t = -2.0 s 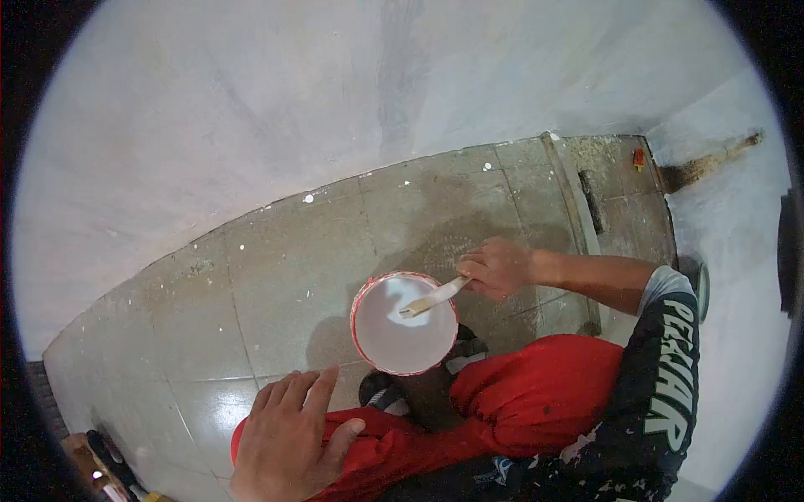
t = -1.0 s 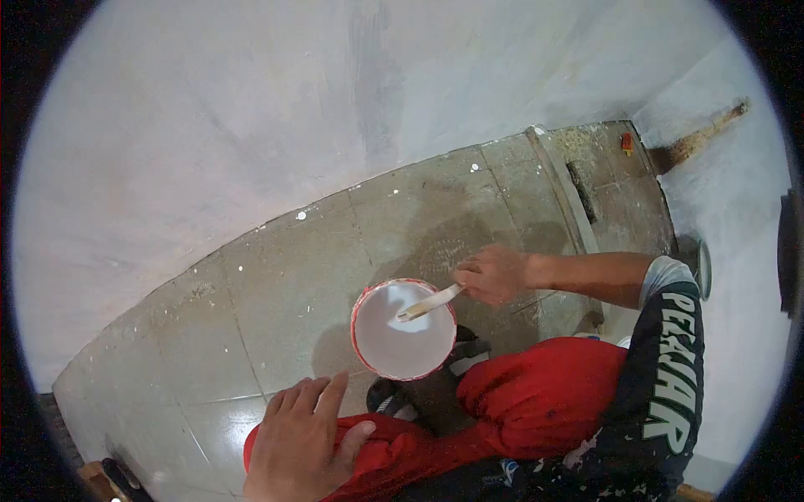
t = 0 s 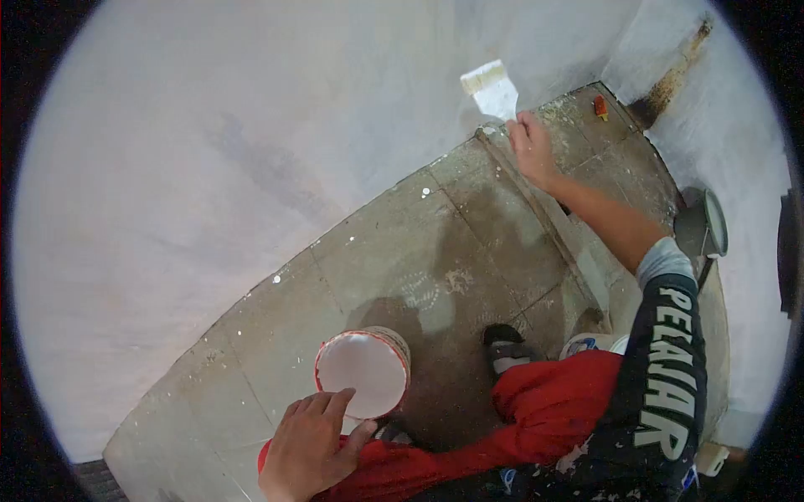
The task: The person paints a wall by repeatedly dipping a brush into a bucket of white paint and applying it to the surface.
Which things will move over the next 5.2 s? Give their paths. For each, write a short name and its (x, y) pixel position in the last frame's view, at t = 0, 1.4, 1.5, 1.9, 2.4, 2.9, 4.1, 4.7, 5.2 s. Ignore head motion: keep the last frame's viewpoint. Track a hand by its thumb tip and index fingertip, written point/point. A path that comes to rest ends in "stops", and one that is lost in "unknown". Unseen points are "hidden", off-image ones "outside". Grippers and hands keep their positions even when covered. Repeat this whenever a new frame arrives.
white paintbrush: (495, 95) (470, 78) (466, 107) (470, 119) (485, 27) (469, 92) (523, 18) (498, 101) (502, 83)
left hand: (373, 425)/(348, 393) (362, 399)/(334, 365) (358, 398)/(331, 363) (354, 396)/(323, 369) (355, 394)/(326, 364) (351, 392)/(321, 363) (371, 388)/(338, 362) (361, 384)/(331, 357) (363, 378)/(336, 350)
right hand: (509, 123)/(513, 130) (478, 92)/(479, 101) (475, 120)/(477, 129) (478, 121)/(482, 133) (495, 44)/(490, 56) (477, 92)/(483, 107) (537, 25)/(536, 39) (506, 101)/(509, 114) (513, 91)/(509, 101)

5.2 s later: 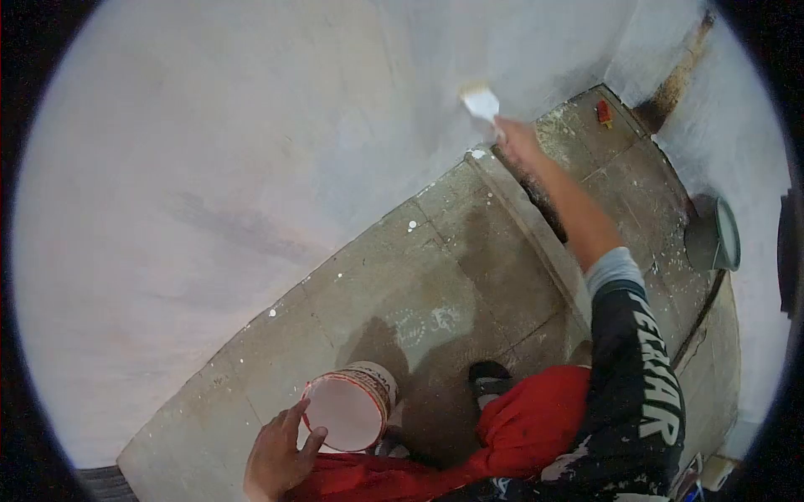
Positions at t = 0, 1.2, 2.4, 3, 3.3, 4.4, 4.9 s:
white paintbrush: (482, 105) (388, 236) (369, 376) (365, 379) (355, 379) (414, 164) (495, 121)
red-rimmed paint bucket: (347, 409) (350, 399) (372, 372) stops
left hand: (325, 430)/(305, 401) (284, 371)/(313, 400) (367, 475)/(357, 465) (362, 476)/(353, 465) (370, 480)/(355, 465) (375, 455)/(353, 441) (368, 435)/(346, 421)
right hand: (495, 115)/(492, 125) (414, 231)/(429, 239) (378, 370)/(374, 367) (376, 370)/(372, 366) (369, 365)/(374, 356) (445, 178)/(444, 198) (507, 131)/(509, 145)

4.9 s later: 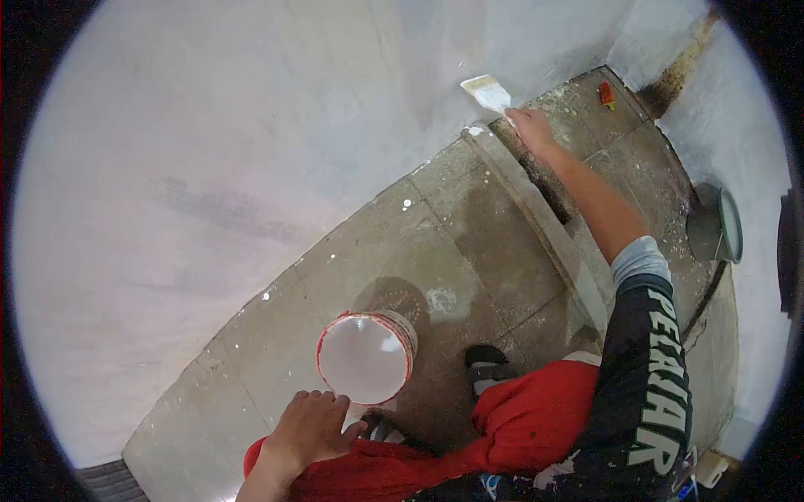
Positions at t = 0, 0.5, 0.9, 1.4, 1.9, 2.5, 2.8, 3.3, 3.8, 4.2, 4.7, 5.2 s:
white paintbrush: (492, 97) (492, 69) (487, 64) (487, 89) (504, 67) (491, 82) outside (484, 34) (470, 63) outside (459, 106) (359, 257)
left hand: (359, 424)/(337, 410) (358, 418)/(337, 404) (354, 421)/(333, 405) (351, 421)/(330, 406) (351, 422)/(330, 407) (351, 416)/(328, 402) (348, 412)/(328, 397) (341, 419)/(321, 403) (340, 425)/(321, 401) (336, 428)/(316, 408) (334, 425)/(315, 404) (323, 436)/(304, 419)
right hand: (506, 106)/(508, 122) (509, 83)/(507, 95) (502, 76)/(504, 89) (502, 96)/(506, 109) (517, 76)/(518, 90) (503, 82)/(515, 99) (526, 10)/(519, 27) (500, 36)/(508, 58) (480, 76)/(487, 92) (489, 9)/(496, 33) (470, 110)/(477, 129) (386, 245)/(409, 245)

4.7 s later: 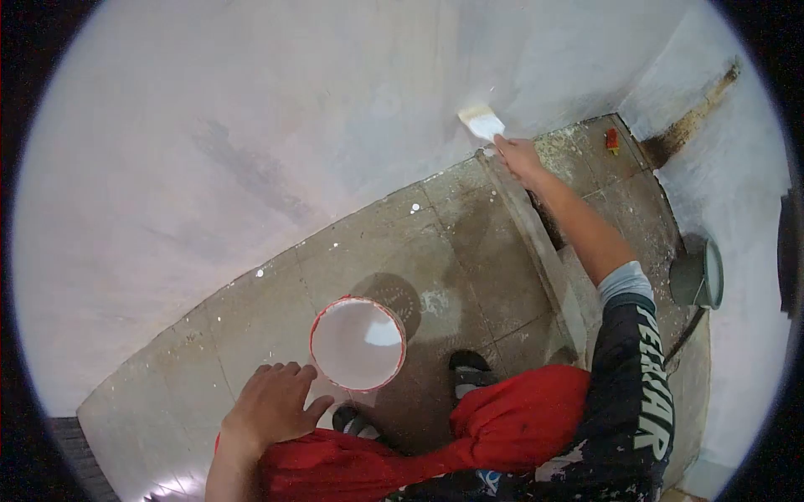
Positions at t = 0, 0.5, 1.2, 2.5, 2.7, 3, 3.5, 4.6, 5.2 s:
white paintbrush: (485, 125) (380, 239) (350, 353) (354, 351) (350, 344) (359, 338) (379, 320) stops
left hand: (329, 399)/(310, 377) (317, 407)/(298, 389) (310, 424)/(292, 411) (300, 425)/(283, 412) (300, 424)/(284, 410) (301, 419)/(284, 406) (308, 409)/(290, 395) (309, 409)/(295, 392) (311, 409)/(297, 390)
right hand: (494, 130)/(497, 149) (409, 230)/(428, 234) (364, 347)/(363, 343) (365, 348)/(365, 343) (363, 337)/(367, 331) (382, 323)/(393, 313) (407, 304)/(414, 313) stops

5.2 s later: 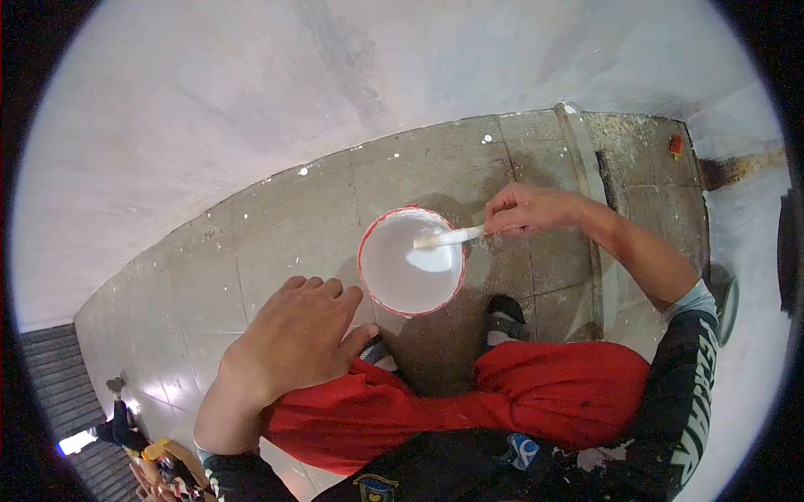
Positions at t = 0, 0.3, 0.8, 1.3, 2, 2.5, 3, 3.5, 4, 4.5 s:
white paintbrush: (452, 237) (449, 236) (451, 241) (454, 232) (502, 145) (550, 131) (552, 119) stops
right hand: (490, 228)/(498, 236) (489, 227)/(494, 239) (491, 229)/(497, 236) (490, 228)/(496, 239) (519, 173)/(526, 184) (558, 144)/(557, 154) (561, 128)/(560, 139) stops

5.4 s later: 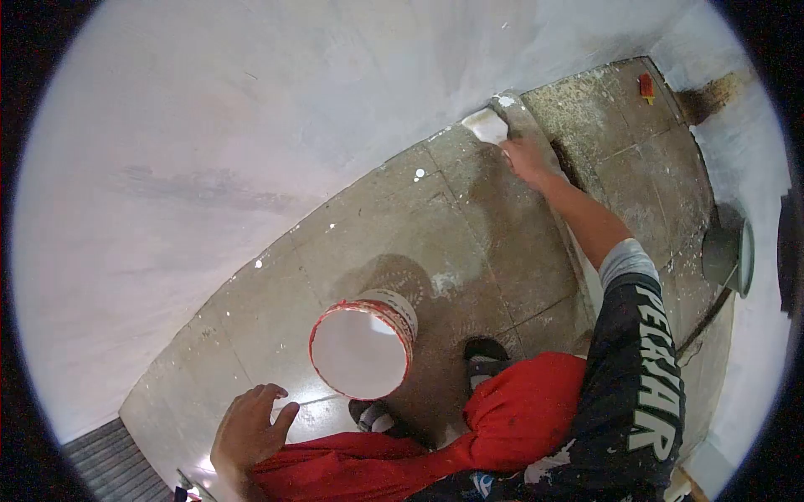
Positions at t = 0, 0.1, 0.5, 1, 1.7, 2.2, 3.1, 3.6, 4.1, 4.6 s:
white paintbrush: (489, 128) (486, 126) (492, 116) (503, 99) (498, 109) (494, 111) (480, 101) (478, 99) (459, 144) (442, 131)
left hand: (294, 405)/(281, 395) (293, 405)/(280, 394) (293, 409)/(279, 397) (292, 414)/(280, 403) (293, 420)/(279, 407) (291, 423)/(279, 409) (288, 424)/(276, 412) (285, 433)/(272, 420) (293, 438)/(277, 421) (307, 451)/(289, 431)
right hand: (500, 136)/(505, 150) (495, 138)/(501, 150) (503, 127)/(506, 138) (508, 119)/(508, 126) (507, 123)/(511, 130) (508, 119)/(510, 132) (497, 114)/(500, 124) (483, 120)/(482, 137) (463, 152)/(474, 166) (449, 143)/(455, 152)

